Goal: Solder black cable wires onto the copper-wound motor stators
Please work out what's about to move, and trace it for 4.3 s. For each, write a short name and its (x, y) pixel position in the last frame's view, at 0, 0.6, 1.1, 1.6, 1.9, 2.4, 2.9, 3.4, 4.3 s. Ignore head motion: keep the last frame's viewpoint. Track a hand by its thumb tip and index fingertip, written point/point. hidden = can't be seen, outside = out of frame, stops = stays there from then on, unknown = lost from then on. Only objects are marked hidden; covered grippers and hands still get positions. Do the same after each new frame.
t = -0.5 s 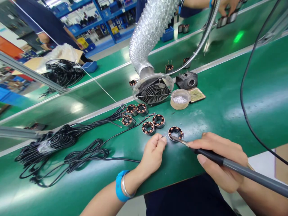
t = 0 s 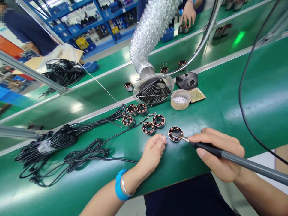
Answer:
soldering iron: (227, 156) (222, 133) (185, 141) (180, 137) (178, 141) (190, 139) (184, 139) stops
copper-wound motor stator: (148, 128) (148, 128) (148, 128) (148, 128) (148, 128) (159, 134) (172, 140) stops
coiled black cable: (86, 157) (85, 156) (86, 155) (84, 154) (84, 154) (83, 156) (83, 156) (83, 156) (80, 160)
thin silver solder wire: (109, 94) (108, 92) (109, 97) (106, 102) (103, 105) (102, 98) (102, 92) (112, 92) (105, 89)
left hand: (168, 136)/(164, 144) (169, 135)/(165, 143) (163, 138)/(161, 144) (166, 136)/(168, 140) (167, 155)/(171, 141) unknown
right hand: (199, 147)/(191, 142) (195, 122)/(193, 114) (174, 139)/(169, 136) (170, 136)/(164, 133) (171, 134)/(165, 133) (174, 145)/(172, 136) (175, 146)/(170, 136) (174, 146)/(169, 135) (175, 144)/(171, 134)

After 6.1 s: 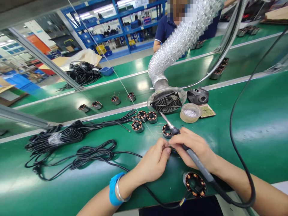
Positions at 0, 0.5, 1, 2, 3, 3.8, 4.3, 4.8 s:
soldering iron: (189, 151) (191, 151) (192, 147) (224, 157) (214, 173) (219, 169) (195, 154) (192, 155)
coiled black cable: (94, 155) (95, 153) (97, 152) (100, 152) stops
thin silver solder wire: (126, 91) (125, 92) (129, 92) (130, 94) (132, 97) (133, 97) (128, 95) (128, 95)
left hand: (170, 148)/(169, 151) (171, 147)/(168, 152) (171, 140)/(165, 145) (169, 141)/(164, 146) (171, 141)/(166, 146) (171, 142)/(166, 147) (173, 142)/(167, 149) (174, 145)/(167, 152)
right hand: (175, 143)/(171, 144) (178, 146)/(172, 144) (178, 142)/(174, 137) (201, 152)/(196, 145) (194, 161)/(186, 155) (199, 161)/(191, 152) (180, 144)/(174, 141) (179, 148)/(173, 146)

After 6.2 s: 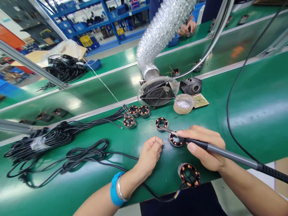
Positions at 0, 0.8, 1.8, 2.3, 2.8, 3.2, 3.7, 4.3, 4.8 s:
soldering iron: (211, 148) (214, 152) (219, 159) (186, 153) (183, 155) (186, 152) (187, 150) (218, 165) (213, 168)
thin silver solder wire: (110, 92) (112, 93) (113, 95) (112, 95) (112, 92) (113, 90) (113, 91) (116, 93) (118, 94)
left hand: (164, 141)/(161, 146) (166, 140)/(162, 147) (166, 141)/(162, 148) (164, 143)/(164, 153) (167, 142)/(162, 151) (168, 139)/(161, 147) stops
right hand: (189, 144)/(180, 135) (193, 151)/(184, 147) (197, 154)/(186, 148) (172, 144)/(166, 144) (173, 148)/(166, 150) (173, 146)/(168, 142) (172, 141)/(168, 138) (195, 156)/(186, 150) (190, 157)/(181, 153)

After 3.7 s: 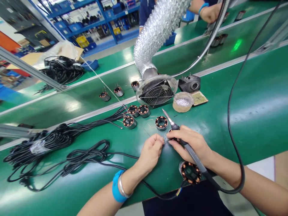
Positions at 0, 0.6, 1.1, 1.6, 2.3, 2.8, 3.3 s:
soldering iron: (188, 148) (218, 162) (214, 165) (217, 169) (215, 135) (179, 142) (185, 139)
coiled black cable: (87, 156) (85, 157) (86, 157) (87, 157) (85, 158) (80, 159) (82, 158)
thin silver solder wire: (112, 92) (115, 93) (116, 95) (116, 94) (115, 93) (105, 88) (102, 89)
left hand: (166, 137)/(161, 144) (166, 137)/(161, 144) (166, 137)/(161, 144) (166, 138)/(162, 145) (167, 138)/(163, 145) (160, 135)/(162, 142) (165, 138)/(165, 140)
right hand: (172, 140)/(168, 137) (196, 154)/(187, 148) (190, 155)/(181, 151) (195, 157)/(186, 150) (196, 125)/(194, 117) (170, 137)/(164, 136) (173, 136)/(169, 134)

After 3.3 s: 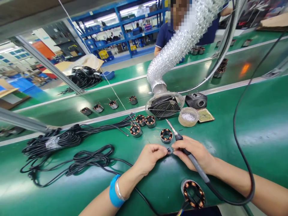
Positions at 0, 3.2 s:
left hand: (170, 151)/(169, 153) (54, 100)/(63, 108)

